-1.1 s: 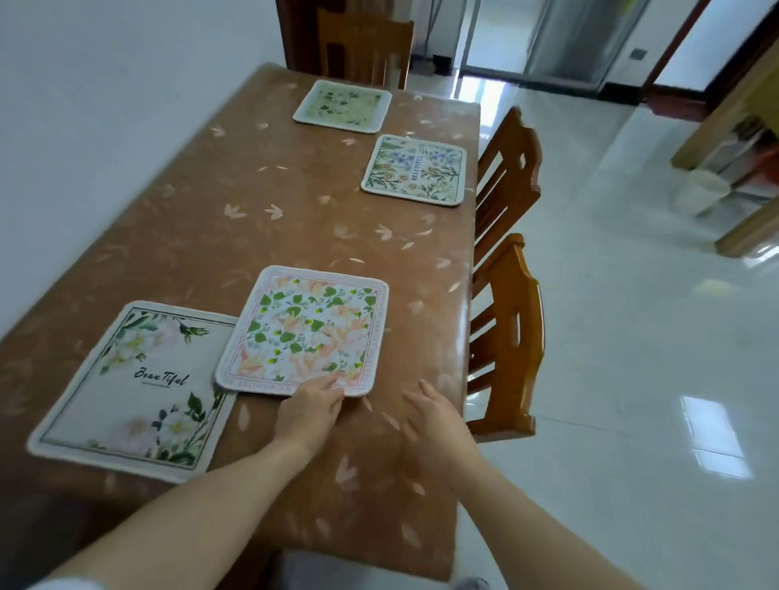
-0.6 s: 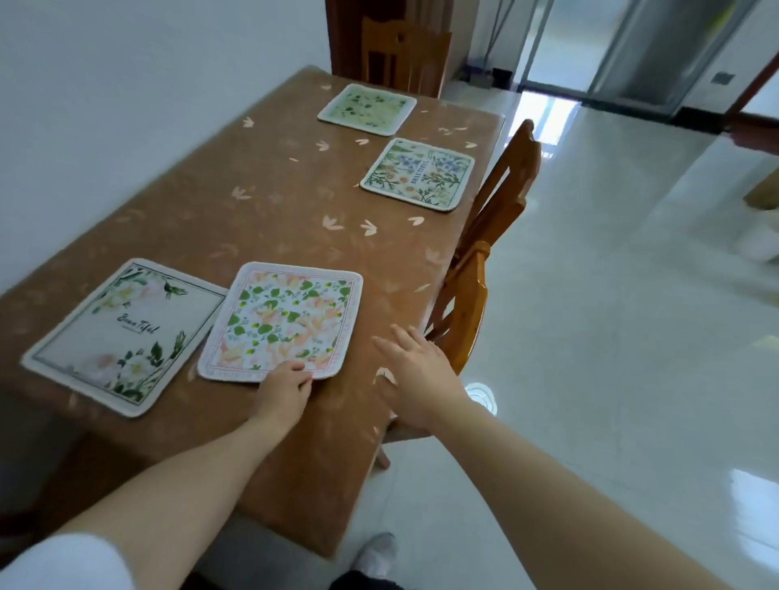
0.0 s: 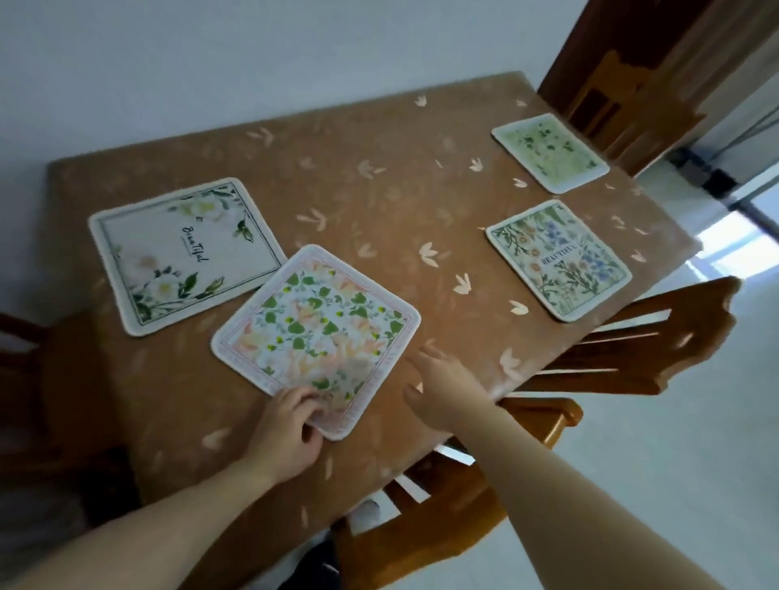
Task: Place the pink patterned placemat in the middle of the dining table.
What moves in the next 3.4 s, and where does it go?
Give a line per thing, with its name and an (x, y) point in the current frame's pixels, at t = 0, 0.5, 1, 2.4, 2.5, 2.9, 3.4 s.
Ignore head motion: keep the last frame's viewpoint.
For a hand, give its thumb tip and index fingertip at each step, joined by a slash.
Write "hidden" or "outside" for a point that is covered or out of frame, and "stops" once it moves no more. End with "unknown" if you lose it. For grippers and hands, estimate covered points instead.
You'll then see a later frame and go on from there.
pink floral patterned placemat: (316, 337) (328, 330) (329, 326) (397, 350) stops
left hand: (313, 429)/(321, 414) (286, 365)/(287, 368) (252, 368)/(268, 366) (315, 343)/(335, 354) (315, 341)/(333, 356) (317, 338)/(330, 349) (322, 341)/(337, 348)
right hand: (408, 382)/(403, 349) (361, 306)/(354, 292) (358, 271)/(353, 274) (452, 304)/(452, 312) (450, 301)/(450, 309) (447, 294)/(445, 305) (446, 295)/(443, 301)

